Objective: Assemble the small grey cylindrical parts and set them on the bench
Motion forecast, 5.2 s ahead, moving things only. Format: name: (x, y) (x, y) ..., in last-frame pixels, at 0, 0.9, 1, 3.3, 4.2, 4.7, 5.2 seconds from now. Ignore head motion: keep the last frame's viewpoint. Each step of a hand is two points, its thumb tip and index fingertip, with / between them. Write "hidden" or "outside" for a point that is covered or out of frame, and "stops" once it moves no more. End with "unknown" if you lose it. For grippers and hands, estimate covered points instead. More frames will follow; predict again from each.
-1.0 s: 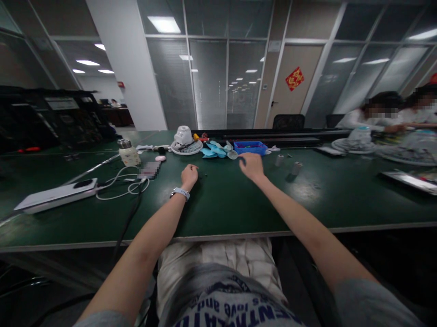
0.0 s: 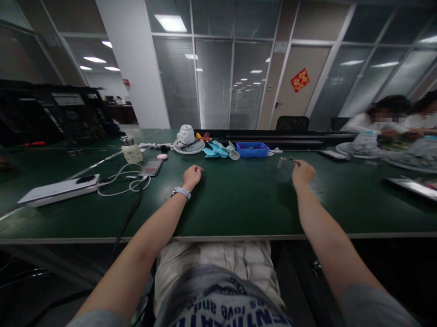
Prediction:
tiny dark metal pin: (292, 159) hidden hidden hidden (209, 177) (291, 159) (291, 159)
left hand: (198, 170)/(202, 171) (199, 171)/(203, 172) (199, 171)/(203, 172) (207, 167)/(204, 167) (193, 167)/(195, 166) stops
right hand: (297, 163)/(295, 160) (294, 167)/(304, 165) (292, 169)/(304, 167) (288, 167)/(296, 166) (215, 180)/(207, 179) (296, 163)/(289, 159) (298, 163)/(291, 158)

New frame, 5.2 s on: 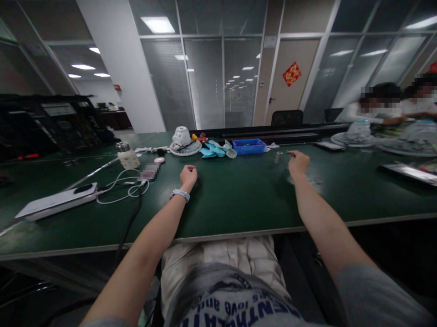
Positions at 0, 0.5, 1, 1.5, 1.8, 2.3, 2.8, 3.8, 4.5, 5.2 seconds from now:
small grey metal cylinder: hidden hidden (289, 163) (220, 169) (224, 170) (223, 170) (221, 169) (286, 159) (296, 165) (296, 165)
tiny dark metal pin: (287, 153) (289, 153) hidden hidden hidden hidden (209, 163) hidden (207, 175) (204, 176)
left hand: (193, 170)/(194, 168) (194, 170)/(194, 168) (195, 171)/(195, 169) (197, 171)/(197, 168) (220, 163)/(220, 160) (221, 163)/(224, 162) (209, 164)/(207, 161) (205, 168)/(204, 169) (194, 165)/(194, 167) (196, 168)/(196, 168)
right hand: (294, 157)/(287, 152) (294, 157)/(291, 152) (282, 163)/(290, 161) (216, 174)/(220, 167) (218, 176)/(220, 166) (218, 176)/(220, 170) (216, 175)/(219, 168) (280, 156)/(287, 154) (219, 172)/(216, 162) (206, 178)/(200, 176)

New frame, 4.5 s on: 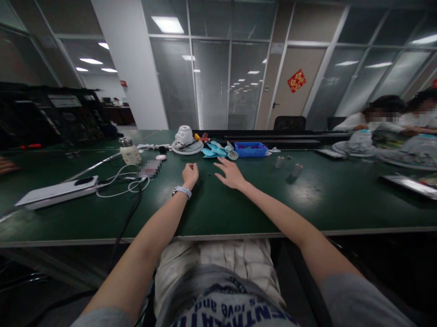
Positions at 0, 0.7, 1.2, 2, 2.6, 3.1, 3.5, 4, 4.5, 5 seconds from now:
small grey metal cylinder: (297, 170) (297, 170) (297, 170) hidden hidden hidden hidden (297, 170) (268, 161) (224, 171)
tiny dark metal pin: (208, 175) (204, 176) (257, 150) (292, 158) (296, 159) (295, 159) (296, 160) hidden hidden hidden
left hand: (195, 164)/(195, 166) (197, 167)/(198, 168) (198, 168)/(199, 168) (199, 168)/(199, 168) (199, 169)/(199, 168) (199, 169)/(199, 168) (199, 169)/(200, 169) (200, 170)/(200, 169) (200, 170)/(200, 169) (211, 166)/(211, 165)
right hand: (220, 173)/(217, 163) (207, 178)/(200, 176) (261, 157)/(255, 154) (298, 161)/(294, 157) (301, 163)/(296, 158) (301, 162)/(296, 159) (298, 162)/(296, 159) (292, 166)/(299, 161) (262, 163)/(268, 159) (218, 175)/(222, 169)

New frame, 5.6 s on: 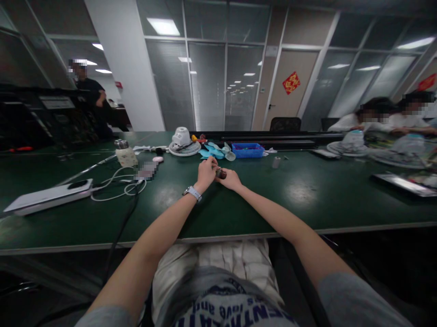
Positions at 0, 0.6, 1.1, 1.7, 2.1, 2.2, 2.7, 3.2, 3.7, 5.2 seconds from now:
small grey metal cylinder: (221, 174) (223, 170) (285, 170) (285, 168) (285, 168) (285, 168) hidden hidden hidden (219, 173)
left hand: (217, 168)/(218, 164) (207, 176)/(203, 171) (198, 167)/(200, 167) (191, 169)/(192, 166) (193, 170)/(194, 167) (194, 170)/(194, 167) (194, 170)/(195, 168) (195, 171)/(196, 168) (196, 171)/(196, 169) (216, 168)/(214, 163)
right hand: (214, 179)/(217, 175) (219, 173)/(222, 170) (279, 164)/(282, 164) (204, 179)/(201, 175) (224, 179)/(218, 178) (236, 176)/(230, 174) (289, 162)/(285, 158) (288, 161)/(285, 157) (287, 162)/(282, 159) (213, 178)/(215, 171)

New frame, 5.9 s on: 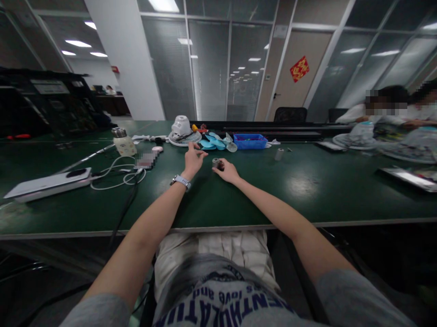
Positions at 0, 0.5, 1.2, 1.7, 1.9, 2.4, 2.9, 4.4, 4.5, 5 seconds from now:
small grey metal cylinder: (217, 164) (221, 162) (260, 161) (289, 160) (289, 160) hidden hidden (286, 159) (272, 155) (216, 165)
tiny dark metal pin: (206, 154) (206, 165) (203, 165) (201, 166) (207, 164) (289, 151) (290, 152) hidden hidden hidden
left hand: (206, 155)/(202, 148) (206, 164)/(200, 158) (200, 160)/(199, 159) (196, 160)/(195, 158) (197, 160)/(196, 158) (197, 160)/(197, 159) (199, 160)/(198, 160) (200, 161)/(199, 161) (199, 161)/(199, 160) (217, 159)/(215, 153)
right hand: (213, 170)/(215, 162) (218, 165)/(221, 159) (281, 157)/(295, 151) (201, 168)/(198, 166) (215, 165)/(208, 164) (292, 154)/(292, 151) (293, 153)/(291, 151) (278, 160)/(284, 156) (265, 158)/(269, 153) (211, 169)/(212, 162)

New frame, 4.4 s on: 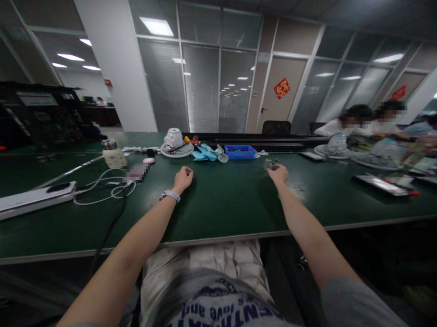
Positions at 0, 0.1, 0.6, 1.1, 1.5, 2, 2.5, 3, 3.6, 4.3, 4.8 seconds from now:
small grey metal cylinder: (273, 169) (261, 165) (208, 175) (208, 175) (206, 173) (273, 168) (273, 170) (273, 170) hidden hidden (273, 168)
tiny dark metal pin: hidden hidden hidden hidden (197, 170) (200, 178) (199, 180) (200, 180) (272, 162) (270, 162) hidden
left hand: (192, 172)/(192, 171) (192, 172)/(191, 171) (209, 170)/(206, 164) (205, 168)/(202, 165) (197, 171)/(191, 169) (201, 177)/(196, 174) (186, 168)/(186, 168) (187, 170)/(186, 169) (189, 172)/(188, 170) stops
right hand: (267, 169)/(272, 166) (254, 168)/(258, 163) (203, 180)/(204, 173) (201, 180)/(204, 172) (202, 178)/(205, 171) (268, 169)/(275, 166) (230, 166)/(228, 158) (207, 179)/(199, 179) (277, 164)/(273, 161) (275, 164)/(270, 161) (270, 171)/(278, 165)

